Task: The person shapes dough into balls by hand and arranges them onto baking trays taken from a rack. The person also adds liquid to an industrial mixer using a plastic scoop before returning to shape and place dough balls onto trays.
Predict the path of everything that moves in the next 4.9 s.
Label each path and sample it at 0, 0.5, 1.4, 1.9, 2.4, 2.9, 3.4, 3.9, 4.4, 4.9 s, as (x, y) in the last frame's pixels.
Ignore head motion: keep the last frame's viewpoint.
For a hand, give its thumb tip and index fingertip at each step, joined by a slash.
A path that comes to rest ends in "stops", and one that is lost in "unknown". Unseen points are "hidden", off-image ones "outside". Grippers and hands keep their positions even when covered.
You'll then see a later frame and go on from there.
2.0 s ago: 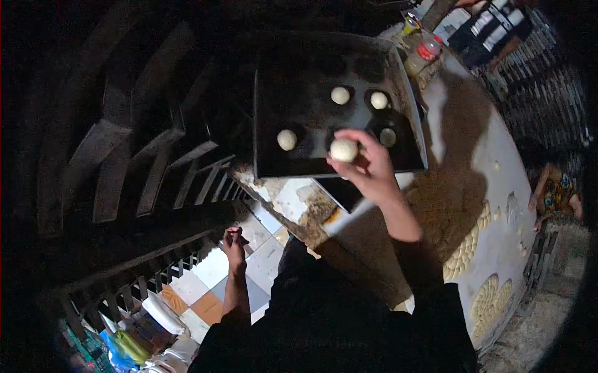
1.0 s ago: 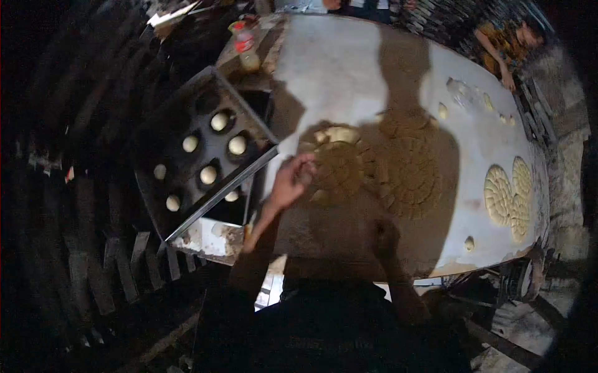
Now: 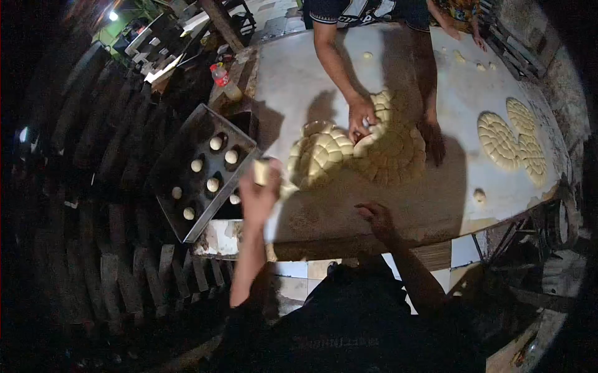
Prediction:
left hand: (280, 164)/(278, 166) (359, 229)/(352, 219) (397, 204)/(397, 199) (456, 185)/(451, 177) (446, 180)/(447, 177) (429, 184)/(425, 180) (388, 237)/(386, 232) (392, 234)/(391, 229) (390, 193)/(385, 189) (382, 193)/(379, 187)
right hand: (362, 208)/(358, 207) (438, 200)/(439, 193) (426, 190)/(426, 185) (468, 187)/(469, 183) (450, 176)/(441, 176) (447, 191)/(449, 196) (384, 243)/(385, 235) (417, 202)/(420, 197) (431, 187)/(435, 177) (424, 175)/(426, 167)

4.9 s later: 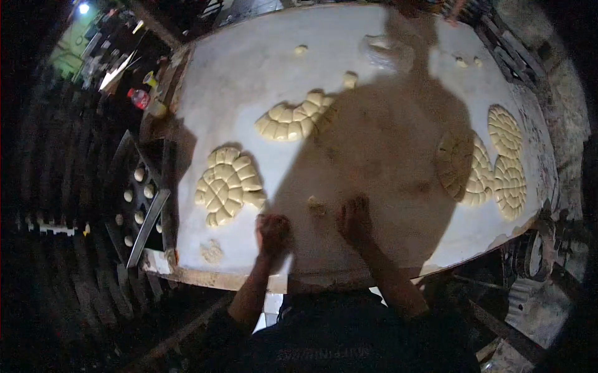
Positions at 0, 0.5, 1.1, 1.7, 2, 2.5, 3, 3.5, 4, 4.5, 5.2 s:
dough ball: hidden hidden (267, 251) (270, 248) (271, 246) (273, 244) (250, 256) (193, 244) (126, 202) (132, 157) (132, 157)
left hand: (288, 233)/(286, 226) (279, 230)/(277, 224) (240, 256)/(225, 235) (190, 287)/(182, 284) (203, 291)/(195, 288) (244, 276)/(232, 267) (246, 259)/(243, 249) (162, 291)/(161, 290) (197, 304)/(199, 304) (223, 315)/(226, 314) (215, 291)/(214, 291)
right hand: (341, 216)/(348, 205) (336, 211)/(340, 206) (260, 255)/(260, 245) (263, 244)/(265, 239) (260, 233)/(263, 227) (271, 255)/(267, 238) (249, 265)/(239, 251) (189, 245)/(180, 242) (118, 214)/(116, 202) (122, 167)/(114, 157) (266, 251)/(268, 244)

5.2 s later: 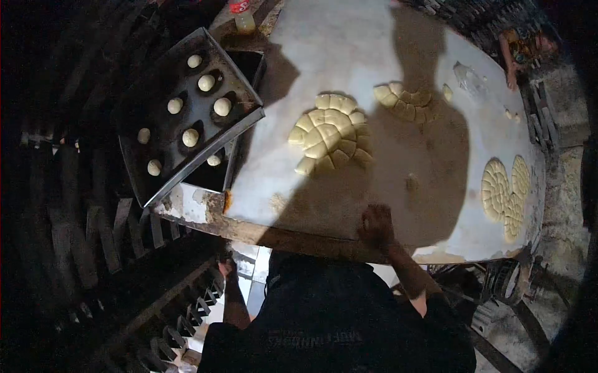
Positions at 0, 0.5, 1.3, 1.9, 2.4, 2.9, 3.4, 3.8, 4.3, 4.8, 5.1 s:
dough ball: hidden hidden hidden (290, 190) (216, 164) (158, 82) (163, 85) stops
dough ball: hidden hidden hidden hidden hidden hidden hidden hidden (324, 208) (341, 238) hidden
left hand: (230, 251)/(227, 250) (254, 263)/(254, 265) (373, 214)/(371, 200) (228, 242)/(226, 237) (188, 247)/(191, 248) (230, 285)/(234, 284) (238, 258)/(244, 251) (333, 164)/(312, 157) (336, 204)/(328, 207) (349, 241)/(346, 228) (349, 233)/(355, 222)
right hand: (358, 214)/(362, 208) (358, 192)/(361, 188) (384, 227)/(390, 208) (296, 194)/(288, 182) (218, 172)/(212, 150) (158, 85)/(156, 73) (322, 88)/(331, 76) (398, 210)/(401, 207) (394, 209)/(397, 204) (408, 238)/(415, 228) (427, 222)/(435, 217)

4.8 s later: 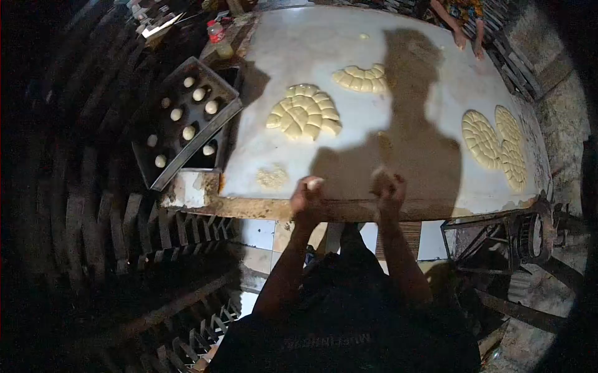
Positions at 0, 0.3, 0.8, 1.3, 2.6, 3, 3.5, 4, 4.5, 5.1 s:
dough ball: (380, 179) hidden hidden hidden hidden hidden hidden hidden hidden (350, 164)
dough ball: (315, 184) hidden hidden hidden hidden hidden hidden hidden hidden (322, 157)
small dough scrap: (383, 142) (383, 142) (383, 142) (383, 142) (383, 142) (383, 142) (367, 118) stops
left hand: (322, 184)/(318, 175) (332, 193)/(334, 182) (338, 169)/(340, 165) (339, 151)/(339, 143) (390, 149)/(386, 144) (382, 121)/(378, 107) (377, 142)/(365, 125) (358, 160)/(357, 152) (358, 171)/(358, 165) (328, 170)/(317, 148)
right hand: (385, 179)/(392, 172) (413, 177)/(420, 170) (409, 167)/(408, 159) (399, 148)/(404, 139) (442, 172)/(443, 177) (421, 156)/(420, 155) (415, 146)/(415, 143) (389, 160)/(394, 153) (394, 155)/(398, 152) (351, 173)/(351, 153)

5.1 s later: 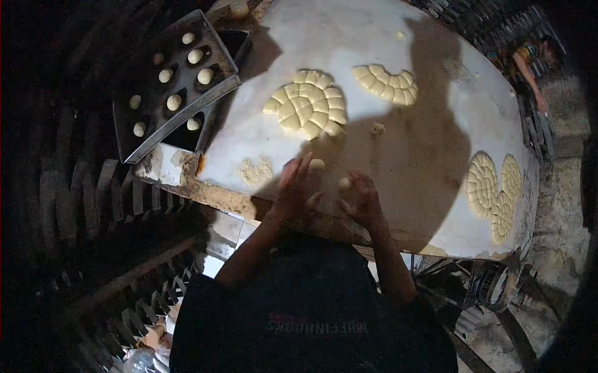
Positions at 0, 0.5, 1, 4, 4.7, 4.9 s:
dough ball: (345, 185) (339, 190) (258, 157) (128, 83) stops
metal baking tray: hidden hidden hidden hidden outside (184, 22)
left hand: (320, 187)/(314, 161) (346, 192)/(340, 178) (195, 205)/(191, 200) unknown
right hand: (343, 193)/(350, 173) (361, 194)/(363, 167) (258, 163)/(249, 144) unknown

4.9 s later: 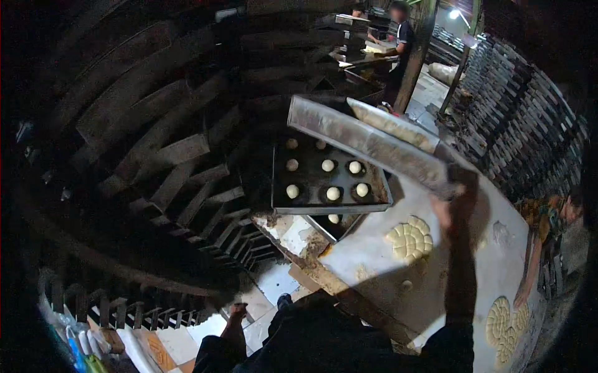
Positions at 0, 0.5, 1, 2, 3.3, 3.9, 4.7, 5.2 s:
dough ball: (407, 285) (407, 285) (407, 285) hidden hidden (388, 274) (377, 208) (337, 193)
metal baking tray: (376, 142) (340, 160) (327, 171) stops
left hand: (248, 301)/(248, 301) (241, 318)/(245, 319) (240, 297)/(242, 295) (295, 326)/(295, 326) (425, 304)/(430, 293) (347, 294)/(344, 287) (262, 325)/(265, 326) (264, 299)/(267, 298)
right hand: (437, 190)/(451, 165) (363, 208)/(367, 191) (331, 233)/(334, 217) (416, 289)/(419, 288) (431, 313)/(441, 298) (388, 276)/(390, 264) (373, 217)/(371, 200) (353, 200)/(348, 181)

